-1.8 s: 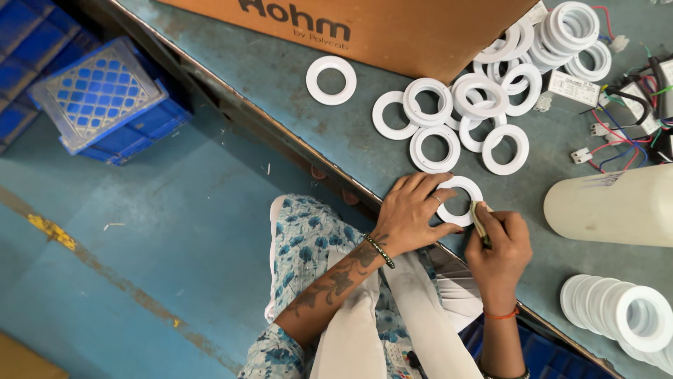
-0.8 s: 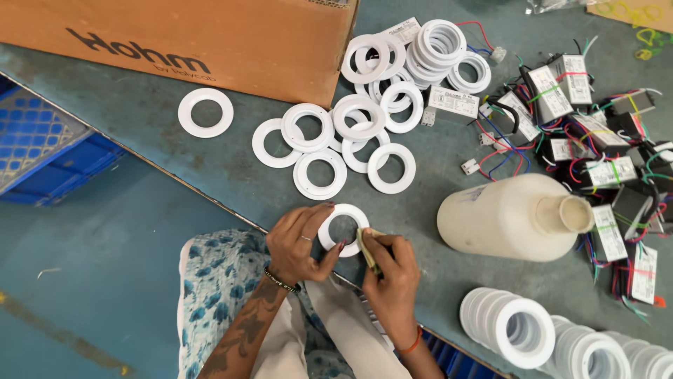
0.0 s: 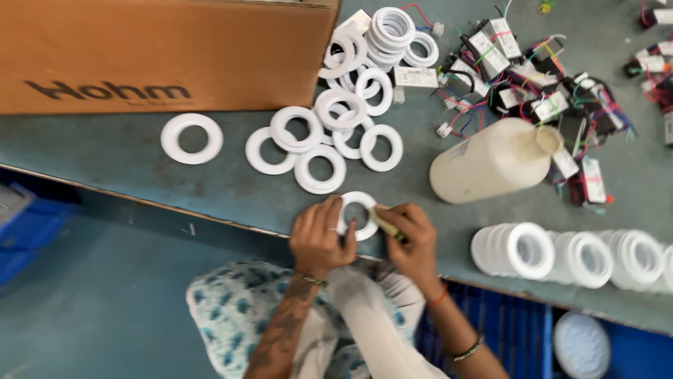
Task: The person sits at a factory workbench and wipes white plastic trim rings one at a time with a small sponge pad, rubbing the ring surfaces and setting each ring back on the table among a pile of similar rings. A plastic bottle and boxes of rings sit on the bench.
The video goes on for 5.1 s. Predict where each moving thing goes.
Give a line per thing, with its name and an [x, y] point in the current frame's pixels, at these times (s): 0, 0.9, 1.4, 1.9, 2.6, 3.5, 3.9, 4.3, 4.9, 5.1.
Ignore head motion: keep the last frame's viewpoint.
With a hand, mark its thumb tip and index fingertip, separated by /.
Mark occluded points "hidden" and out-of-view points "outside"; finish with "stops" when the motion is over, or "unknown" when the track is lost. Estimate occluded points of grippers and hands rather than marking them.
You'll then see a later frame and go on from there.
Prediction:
small yellowish sponge pad: [385, 222] [380, 216] [373, 198] [369, 203] [369, 210] [367, 212] [370, 214] [374, 218] [353, 192] [381, 202]
left hand: [352, 220]/[341, 197] [345, 218]/[330, 197] [343, 250]/[329, 254] [357, 263]/[346, 276] [307, 251]/[297, 242] [281, 269]/[273, 271] [274, 274]/[271, 268] [336, 242]/[319, 226] [366, 233]/[336, 193] [365, 235]/[333, 193]
right hand: [391, 229]/[380, 208] [386, 223]/[376, 203] [379, 205]/[368, 187] [375, 208]/[365, 193] [377, 218]/[366, 198] [379, 222]/[366, 199] [381, 224]/[370, 202] [385, 230]/[370, 204] [370, 211]/[350, 189] [395, 227]/[370, 208]

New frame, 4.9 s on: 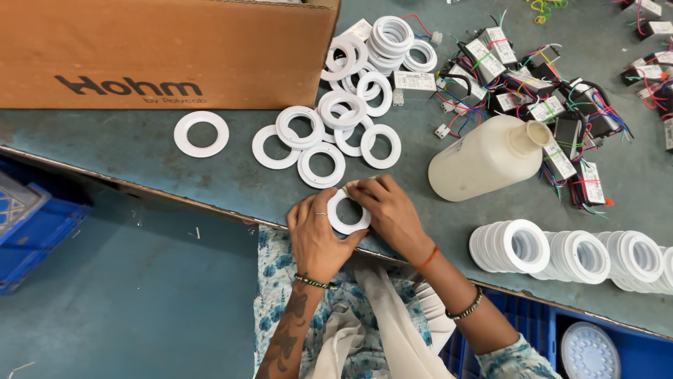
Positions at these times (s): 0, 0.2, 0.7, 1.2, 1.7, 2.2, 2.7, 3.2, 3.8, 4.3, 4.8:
white plastic trim ring: [349, 211] [348, 210] [349, 213] [348, 214] [348, 214] [348, 215] [356, 222] [353, 221] [355, 222] [356, 222] [361, 224]
small yellowish sponge pad: [352, 188] [379, 199] [371, 193] [368, 200] [367, 199] [376, 213] [382, 209] [353, 216] [351, 226] [349, 233] [393, 230]
left hand: [365, 229]/[335, 189] [363, 231]/[333, 189] [361, 238]/[337, 192] [361, 238]/[335, 195] [362, 237]/[336, 195] [360, 246]/[341, 192] [366, 247]/[340, 203] [357, 248]/[338, 203] [359, 249]/[344, 205] [363, 247]/[345, 204] [352, 260]/[340, 199]
right hand: [368, 208]/[349, 186] [393, 224]/[368, 205] [378, 217]/[356, 196] [380, 222]/[359, 200] [380, 221]/[358, 201] [386, 236]/[364, 213] [389, 233]/[370, 210] [357, 239]/[341, 220] [359, 246]/[342, 232] [368, 251]/[347, 238] [404, 253]/[380, 238]

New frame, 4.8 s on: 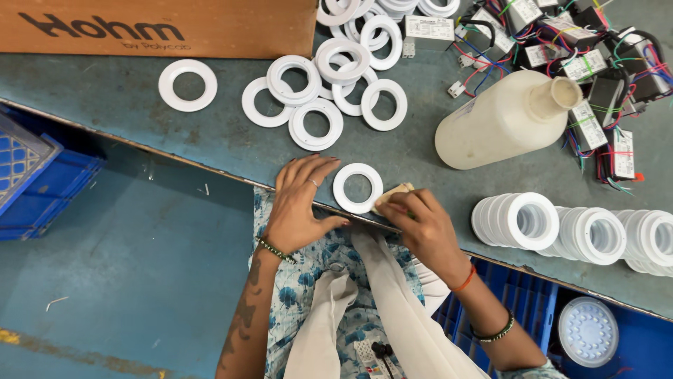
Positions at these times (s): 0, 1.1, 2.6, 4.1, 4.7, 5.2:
small yellowish sponge pad: [391, 196] [385, 194] [373, 159] [393, 189] [394, 189] [393, 183]
left hand: [347, 225]/[336, 161] [367, 206]/[346, 160] [357, 205]/[345, 159] [372, 214]/[351, 150] [370, 217]/[356, 157] [369, 215]/[355, 155]
right hand: [401, 221]/[377, 203] [396, 219]/[375, 194] [385, 184]/[368, 161] [396, 215]/[378, 188] [403, 217]/[382, 191] [397, 212]/[379, 186]

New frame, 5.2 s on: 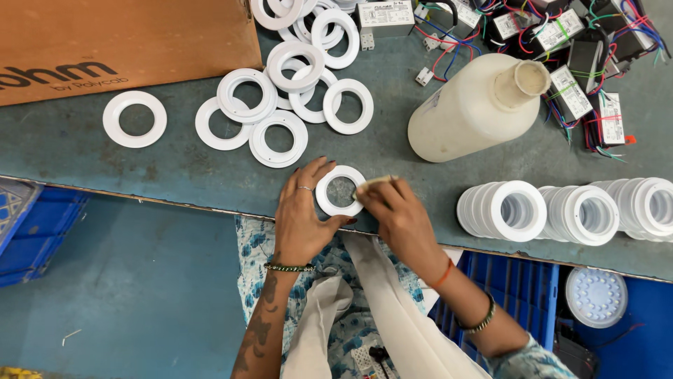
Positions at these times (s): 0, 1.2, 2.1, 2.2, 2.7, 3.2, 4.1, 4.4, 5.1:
white plastic trim ring: [341, 192] [298, 148] [270, 57] [274, 58] [342, 164] [340, 194] [338, 193] [330, 194] [366, 101]
small yellowish sponge pad: [372, 185] [415, 191] [405, 187] [404, 187] [406, 190] [405, 196] [380, 174] [380, 177] [380, 181]
left hand: [353, 220]/[328, 161] [332, 165]/[265, 121] [314, 91]/[226, 48] [313, 89]/[230, 57] [349, 189]/[334, 124] [358, 222]/[320, 159] [348, 216]/[325, 163] [344, 215]/[316, 174] [372, 127]/[357, 70]
right hand: [381, 213]/[357, 191] [420, 189]/[414, 175] [411, 186]/[401, 171] [410, 187]/[401, 172] [412, 188]/[405, 175] [409, 196]/[403, 181] [392, 190]/[377, 172] [397, 189]/[381, 173] [395, 191]/[382, 175]

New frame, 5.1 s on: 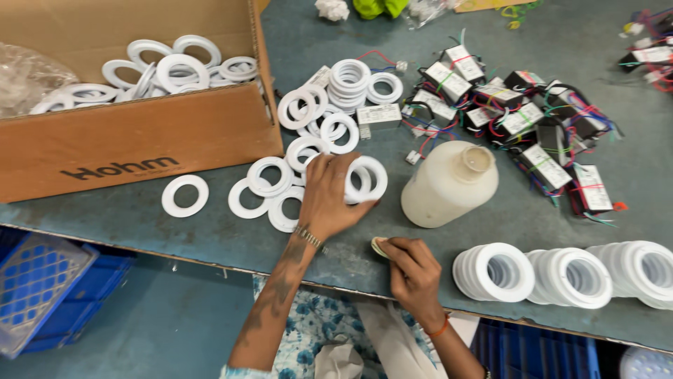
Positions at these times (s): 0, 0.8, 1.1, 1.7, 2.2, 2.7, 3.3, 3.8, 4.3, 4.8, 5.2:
white plastic trim ring: [364, 179] [383, 166] stops
white plastic trim ring: [185, 196] [187, 192] [188, 192] [348, 263] stops
small yellowish sponge pad: [380, 246] [383, 246] [391, 246] [379, 258] [374, 234] [386, 245] [384, 242] [388, 251] [378, 244] [371, 232] [381, 255]
left hand: [373, 200]/[357, 156] [224, 194]/[172, 182] [220, 192]/[147, 181] [369, 286]/[342, 228] [368, 287]/[338, 228] [368, 284]/[345, 234] [360, 293]/[345, 233] [360, 293]/[345, 232] [369, 283]/[331, 228] [362, 291]/[339, 229] [360, 291]/[341, 229]
right hand: [395, 256]/[380, 241] [394, 253]/[382, 238] [400, 247]/[389, 235] [396, 275]/[379, 257] [375, 261]/[359, 241] [390, 275]/[368, 251] [387, 275]/[366, 250] [387, 281]/[370, 256] [398, 268]/[377, 240] [367, 263]/[355, 243] [380, 287]/[363, 262]

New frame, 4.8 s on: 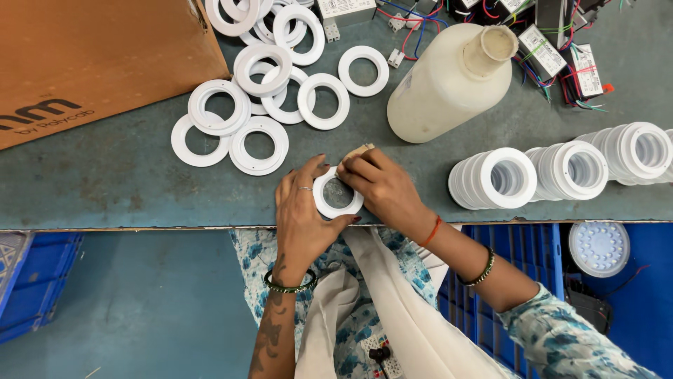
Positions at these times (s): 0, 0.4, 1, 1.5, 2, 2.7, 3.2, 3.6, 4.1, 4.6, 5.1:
small yellowish sponge pad: [355, 155] [371, 177] [359, 163] [369, 182] [362, 168] [374, 145] [397, 192] [388, 182] [369, 191] [375, 191] [366, 152]
left hand: [355, 218]/[321, 157] [352, 219]/[323, 157] [342, 226]/[331, 162] [351, 221]/[326, 167] [350, 223]/[326, 166] [343, 227]/[308, 157] [353, 222]/[313, 162] [352, 222]/[319, 165] [348, 220]/[316, 166] [349, 220]/[313, 163] [336, 225]/[285, 158]
right hand: [356, 188]/[339, 169] [373, 211]/[353, 189] [363, 196]/[342, 179] [375, 212]/[352, 191] [367, 198]/[345, 178] [389, 155]/[370, 137] [403, 183]/[394, 172] [394, 178]/[411, 171] [367, 227]/[350, 201] [376, 224]/[354, 199] [391, 168]/[362, 144]

